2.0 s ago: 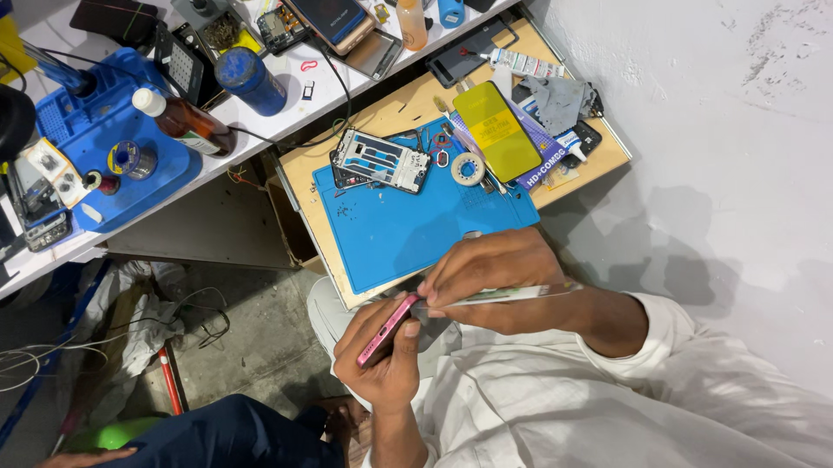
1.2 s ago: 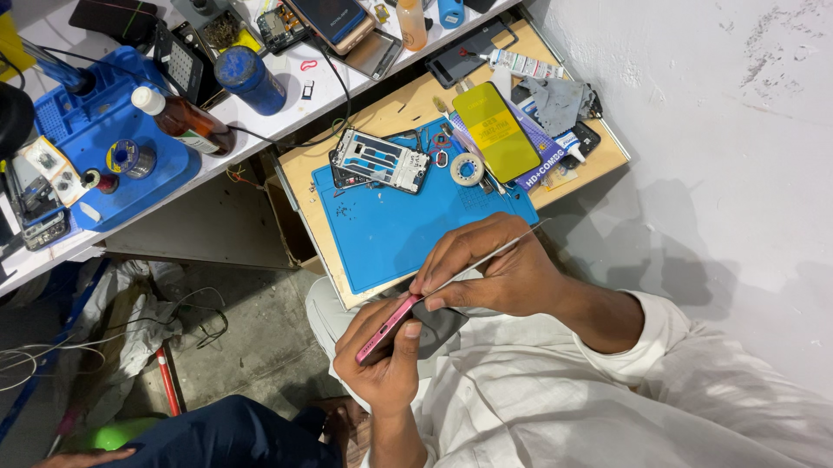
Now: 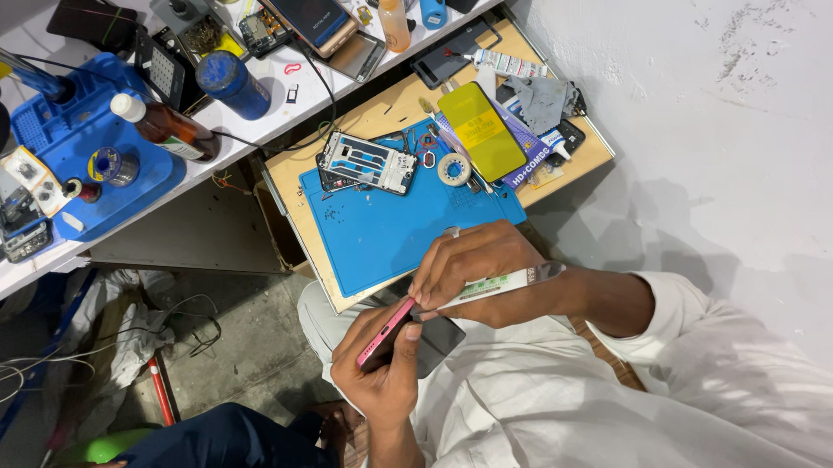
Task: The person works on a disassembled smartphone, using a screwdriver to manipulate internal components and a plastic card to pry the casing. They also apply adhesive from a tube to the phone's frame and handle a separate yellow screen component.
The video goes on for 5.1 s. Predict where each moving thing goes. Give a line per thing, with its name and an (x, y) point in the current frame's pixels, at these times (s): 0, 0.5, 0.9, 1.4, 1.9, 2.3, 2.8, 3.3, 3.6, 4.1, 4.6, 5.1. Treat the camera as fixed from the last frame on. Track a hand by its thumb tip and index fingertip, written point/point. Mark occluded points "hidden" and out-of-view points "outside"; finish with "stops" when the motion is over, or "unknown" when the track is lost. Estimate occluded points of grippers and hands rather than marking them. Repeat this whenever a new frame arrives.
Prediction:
opened pink smartphone: (398, 338) (399, 336) (400, 331) (406, 332) (395, 340) (378, 314) (367, 295) (370, 292) (373, 293) (414, 287) (382, 284) (380, 263)
thin plastic pry card: (495, 286) (493, 331) (480, 329) (457, 282) (505, 336) (509, 346) (487, 359) (490, 341) (491, 331) (494, 315) (485, 351) hidden
left hand: (417, 321)/(402, 299) (425, 320)/(413, 299) (431, 318)/(411, 294) (439, 317)/(421, 297) (434, 330)/(418, 306) (422, 305)/(419, 292) (407, 316)/(424, 304) (411, 317)/(433, 305) (415, 314)/(433, 298) (425, 297)/(354, 258) (302, 283)/(377, 215) (293, 268)/(380, 186)
right hand: (428, 327)/(437, 310) (445, 331)/(431, 325) (439, 322)/(424, 314) (437, 320)/(437, 308) (450, 343)/(437, 336) (448, 341)/(456, 338) (442, 353)/(463, 365) (452, 355)/(467, 366) (448, 351)/(461, 357) (435, 279)/(423, 266) (433, 333)/(428, 330) (435, 293)/(457, 270)

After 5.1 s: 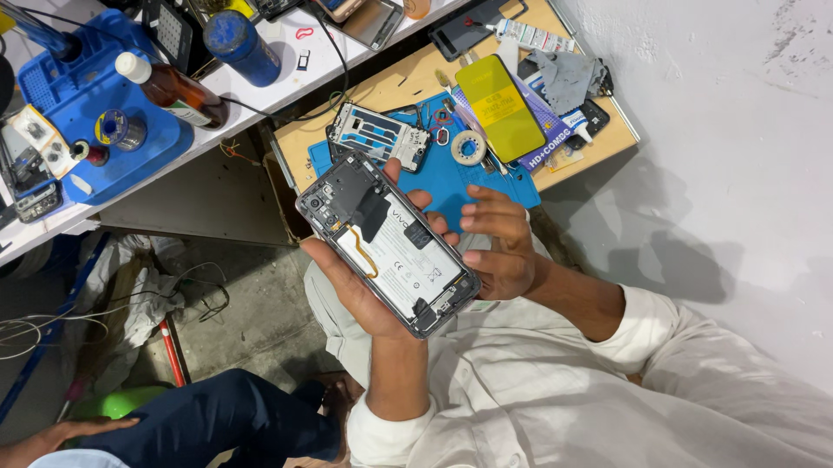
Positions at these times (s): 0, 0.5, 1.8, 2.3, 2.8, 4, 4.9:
opened pink smartphone: (388, 244) (391, 252) (395, 266) (390, 260) (382, 268) (366, 295) (336, 304)
metal tweezers: (495, 157) (495, 157) (495, 157) (495, 157) (495, 157) (495, 157) (471, 180)
left hand: (299, 246)/(391, 164) (298, 264)/(398, 170) (311, 308)/(407, 191) (301, 285)/(401, 187) (298, 282)/(391, 197) (344, 280)/(352, 260) (309, 294)/(320, 272)
right hand: (443, 277)/(468, 255) (449, 285)/(476, 238) (443, 275)/(477, 241) (449, 287)/(478, 248) (472, 225)/(498, 199) (499, 180)/(510, 177) (485, 198)/(505, 193)

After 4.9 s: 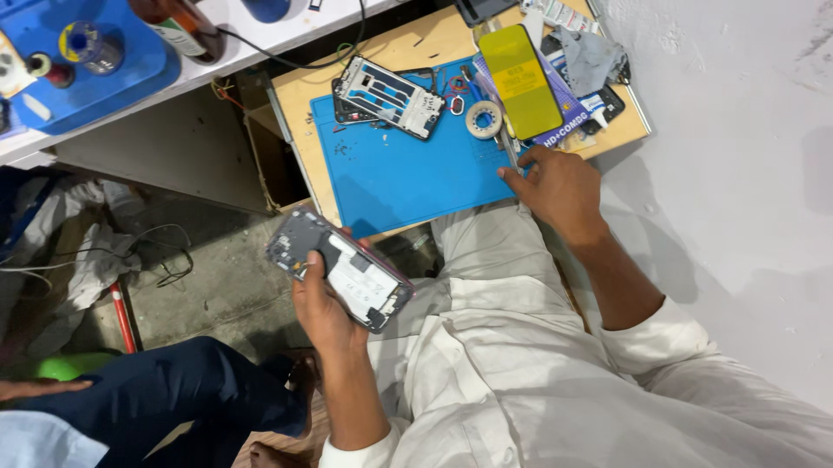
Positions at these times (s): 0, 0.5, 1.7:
opened pink smartphone: (340, 269) (375, 267) (392, 276)
metal tweezers: (509, 149) (511, 174) (511, 218)
left hand: (312, 255)/(325, 233) (362, 254)/(367, 231) (353, 252)/(389, 238)
right hand: (502, 176)/(522, 174) (505, 190)/(530, 182) (454, 255)/(448, 223)

